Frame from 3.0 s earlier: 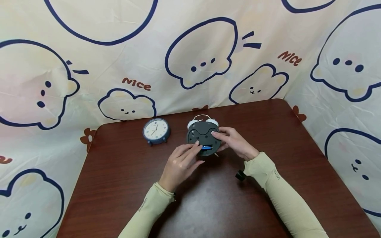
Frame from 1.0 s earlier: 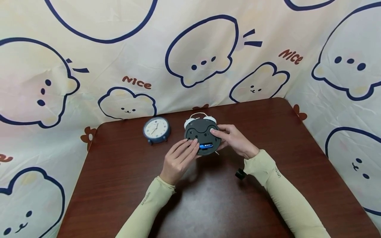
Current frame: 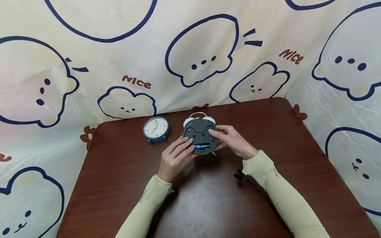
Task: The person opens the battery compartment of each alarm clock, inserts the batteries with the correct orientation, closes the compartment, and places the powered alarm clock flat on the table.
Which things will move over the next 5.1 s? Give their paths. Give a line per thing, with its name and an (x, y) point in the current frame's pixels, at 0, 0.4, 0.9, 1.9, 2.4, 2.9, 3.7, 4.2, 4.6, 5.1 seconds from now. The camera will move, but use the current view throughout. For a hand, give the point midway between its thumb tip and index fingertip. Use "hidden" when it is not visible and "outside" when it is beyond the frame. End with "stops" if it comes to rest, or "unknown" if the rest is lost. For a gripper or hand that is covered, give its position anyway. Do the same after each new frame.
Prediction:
dark gray battery cover: hidden hidden hidden hidden hidden hidden (227, 136) (226, 134) (227, 135) (227, 128)
left hand: (192, 150) (192, 150) (188, 146) (186, 137) (186, 137) (182, 134) stops
right hand: (205, 130) (204, 131) (204, 131) (203, 134) (203, 134) (205, 132) (226, 126) (224, 135) (225, 136) (225, 129)

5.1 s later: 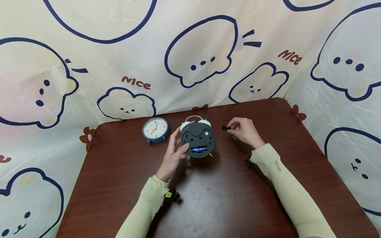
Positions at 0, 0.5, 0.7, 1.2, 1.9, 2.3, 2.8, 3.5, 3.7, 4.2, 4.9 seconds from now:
dark gray battery cover: (226, 128) (224, 130) (220, 133) (216, 135) (208, 141) (201, 147) stops
right hand: (224, 130) (219, 131) (218, 136) (215, 139) (208, 145) (202, 151) (198, 155) (197, 154) stops

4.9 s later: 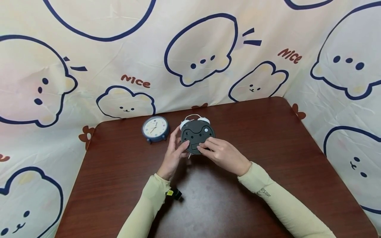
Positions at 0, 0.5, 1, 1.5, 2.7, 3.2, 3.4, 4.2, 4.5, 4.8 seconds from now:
left hand: (180, 133) (180, 133) (180, 133) (180, 132) (180, 131) (184, 134) (184, 135) (186, 134) (182, 133) (189, 137)
right hand: (198, 150) (197, 149) (197, 149) (193, 145) (192, 138) (191, 140) (191, 141) (192, 137) (193, 135) (195, 134)

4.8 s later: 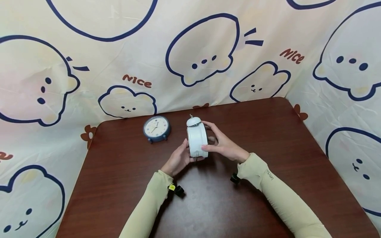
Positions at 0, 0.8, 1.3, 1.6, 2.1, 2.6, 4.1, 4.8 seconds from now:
white twin-bell alarm clock: (197, 139) (194, 138) (196, 137) (198, 136) (199, 135) (196, 128) (192, 127) (183, 124)
left hand: (190, 137) (185, 136) (186, 139) (182, 136) (183, 134) (186, 132) (182, 129) (173, 127)
right hand: (196, 134) (197, 132) (197, 132) (201, 130) (202, 131) (200, 124) (196, 121) (186, 119)

